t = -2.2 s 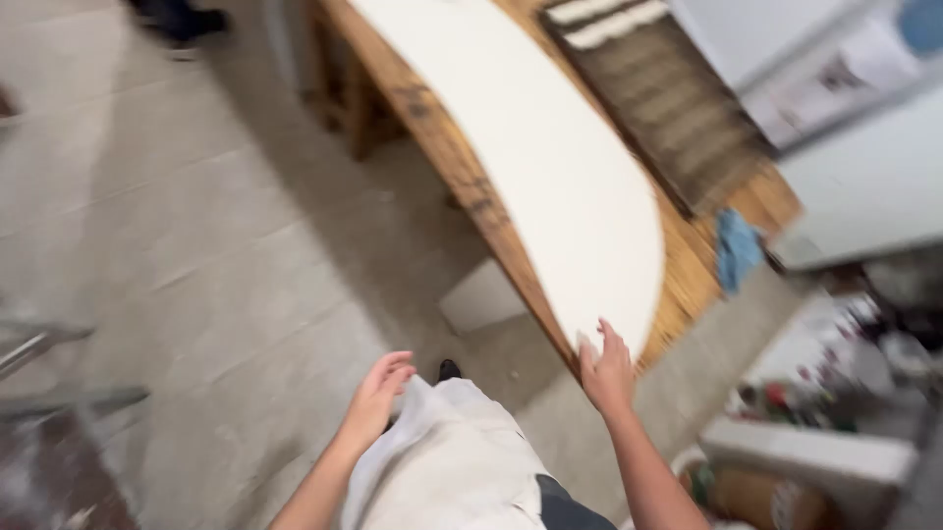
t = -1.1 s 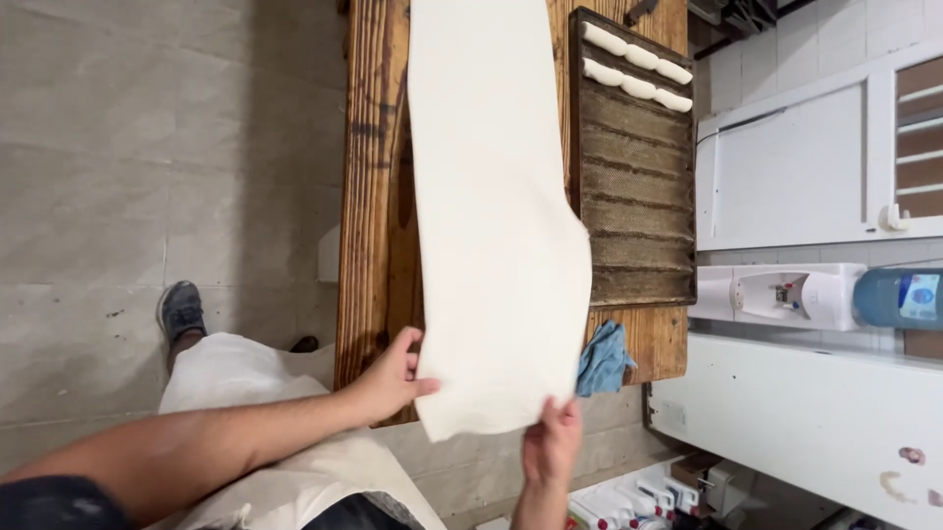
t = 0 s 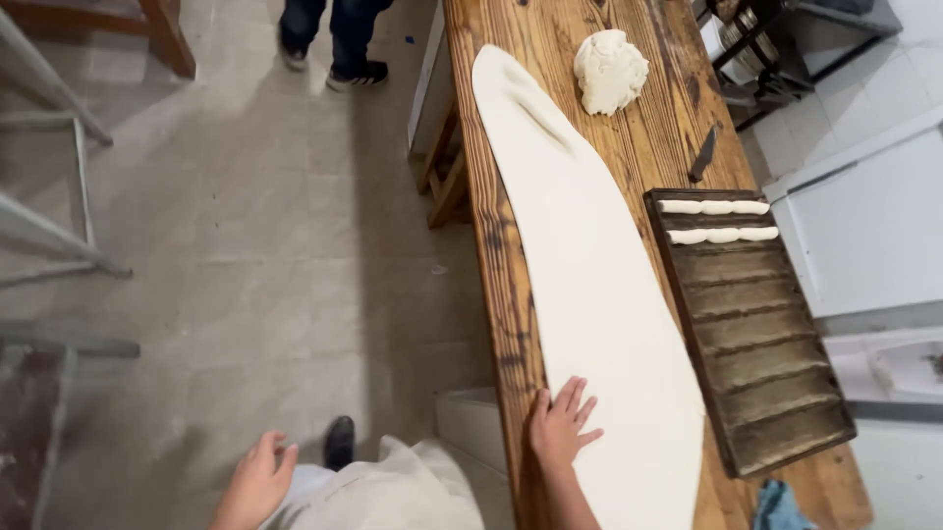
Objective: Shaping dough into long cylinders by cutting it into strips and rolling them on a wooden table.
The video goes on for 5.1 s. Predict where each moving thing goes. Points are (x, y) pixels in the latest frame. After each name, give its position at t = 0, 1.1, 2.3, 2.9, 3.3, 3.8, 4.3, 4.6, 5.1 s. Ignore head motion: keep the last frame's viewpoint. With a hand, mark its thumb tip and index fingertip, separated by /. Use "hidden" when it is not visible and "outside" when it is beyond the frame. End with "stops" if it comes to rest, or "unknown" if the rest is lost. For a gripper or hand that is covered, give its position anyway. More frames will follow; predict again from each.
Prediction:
long flat dough sheet: (597, 294) (591, 174) (581, 90) (582, 77) (587, 79) (592, 124) (609, 149) (603, 190) (600, 217)
left hand: (293, 448)/(283, 440) (511, 39)/(513, 22) (459, 32)/(481, 24) (449, 44)/(477, 45) (461, 44)/(491, 45) (499, 49)/(524, 56) (477, 94)/(508, 101) (488, 142)/(518, 145) (511, 179)/(539, 182)
right hand: (546, 389)/(577, 378) (478, 147)/(500, 139) (472, 71)/(490, 71) (450, 68)/(471, 59) (468, 54)/(490, 55) (508, 97)/(535, 106) (486, 125)/(517, 127) (519, 168)/(547, 173) (512, 213)/(538, 218)

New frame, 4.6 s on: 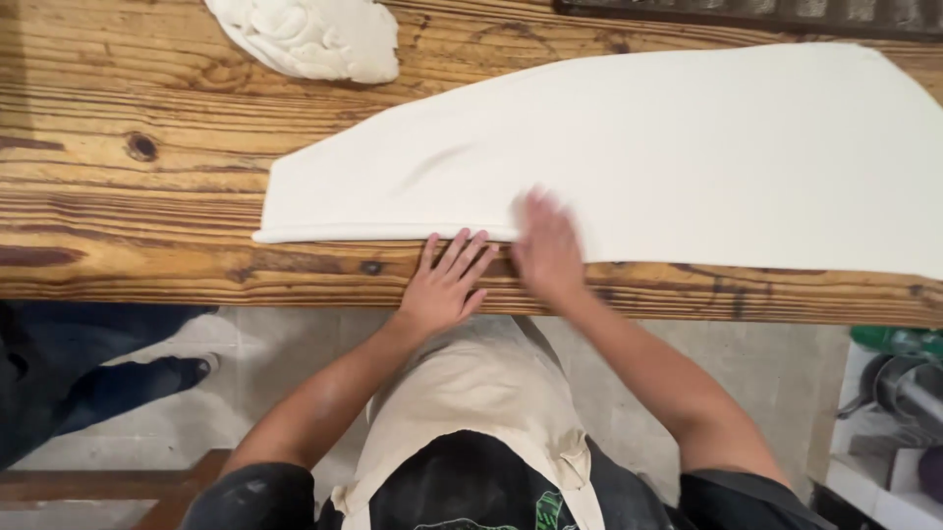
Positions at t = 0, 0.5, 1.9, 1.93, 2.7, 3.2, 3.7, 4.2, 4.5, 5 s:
long flat dough sheet: (626, 159) (639, 160) (665, 138) (668, 138) (698, 139) (735, 144) (732, 152) (691, 134) (580, 120) (580, 120)
left hand: (486, 291)/(497, 250) (551, 273)/(558, 230) (782, 269)/(804, 224) (784, 266)/(806, 221) (875, 269)/(893, 226) (923, 241)/(936, 196) outside (848, 248)/(888, 219) (607, 229)/(585, 197) (368, 239)/(322, 241)
right hand: (515, 241)/(528, 199) (572, 258)/(576, 215) (770, 270)/(784, 229) (780, 257)/(796, 216) (853, 259)/(872, 224) outside outside outside (942, 201)/outside outside

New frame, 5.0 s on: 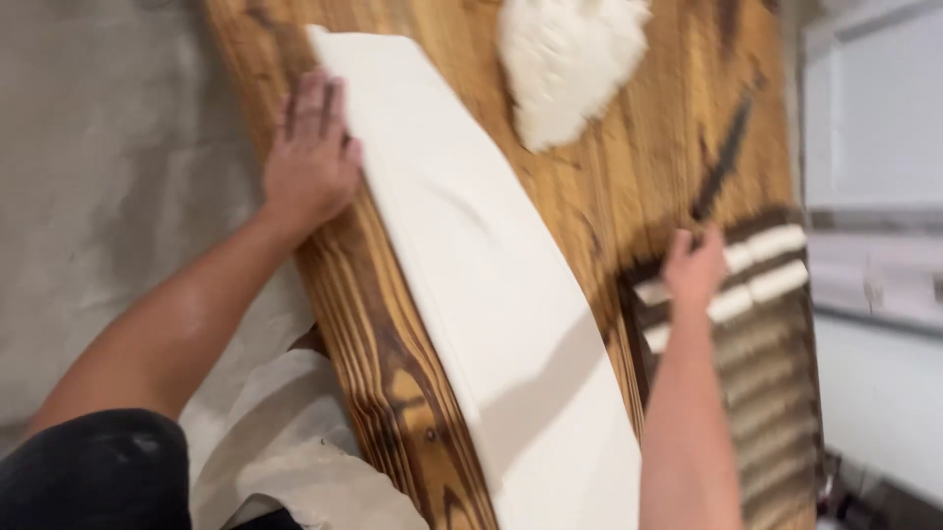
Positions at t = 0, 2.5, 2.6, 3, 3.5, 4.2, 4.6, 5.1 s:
black-handled knife: (715, 180) (494, 476) (509, 515) outside outside outside outside outside
right hand: (686, 230)/(709, 223) outside/(503, 478) outside/(515, 515) outside outside outside outside outside

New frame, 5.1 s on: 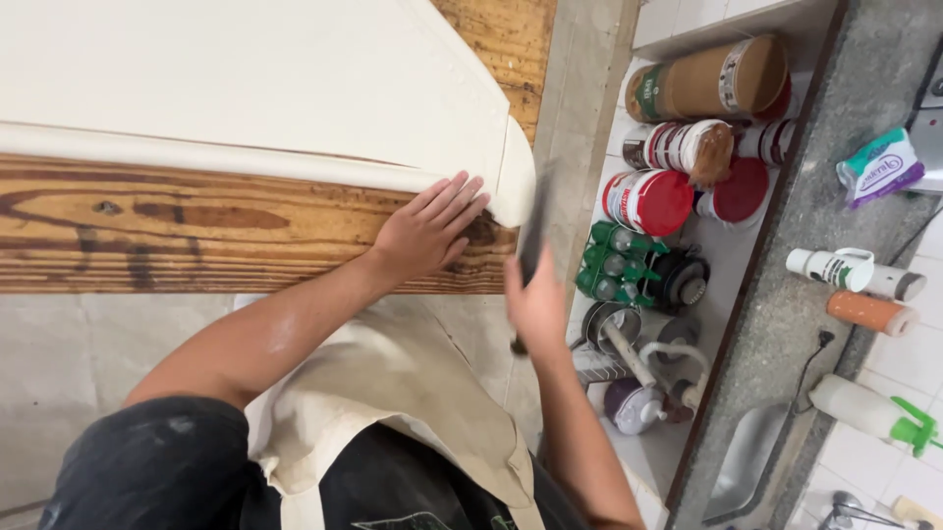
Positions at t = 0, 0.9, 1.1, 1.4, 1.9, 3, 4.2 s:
black-handled knife: (530, 250) (353, 219) (319, 228) (337, 257) (371, 217) (122, 282) outside
small dough offcut: (516, 180) (304, 247) outside hidden hidden hidden hidden
left hand: (469, 239)/(488, 196) (281, 195)/(337, 209) outside outside (237, 279)/(250, 271) outside outside
right hand: (510, 258)/(542, 236) (330, 291)/(366, 210) (308, 280)/(328, 258) (324, 280)/(338, 254) (405, 238)/(398, 221) (117, 320)/(112, 232) outside

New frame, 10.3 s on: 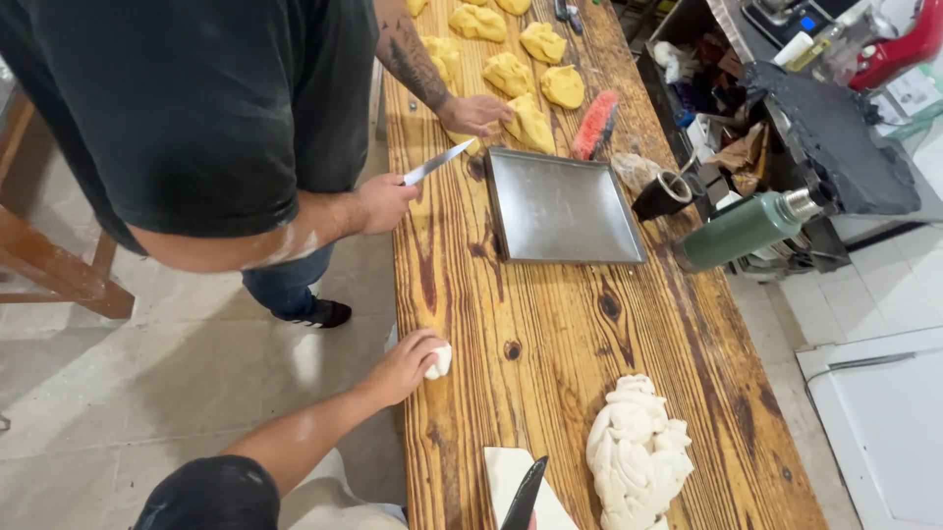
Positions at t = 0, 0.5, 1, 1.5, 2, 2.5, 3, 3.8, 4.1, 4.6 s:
small wad of dough: (438, 359) (452, 361) (448, 366) (537, 508) outside hidden hidden hidden hidden hidden
left hand: (435, 358)/(445, 348) (464, 364)/(457, 347) (461, 371)/(462, 366) (522, 491)/(560, 501) (459, 375)/(458, 363) (472, 377)/(470, 362) (474, 379)/(471, 363) outside/(449, 519) outside outside

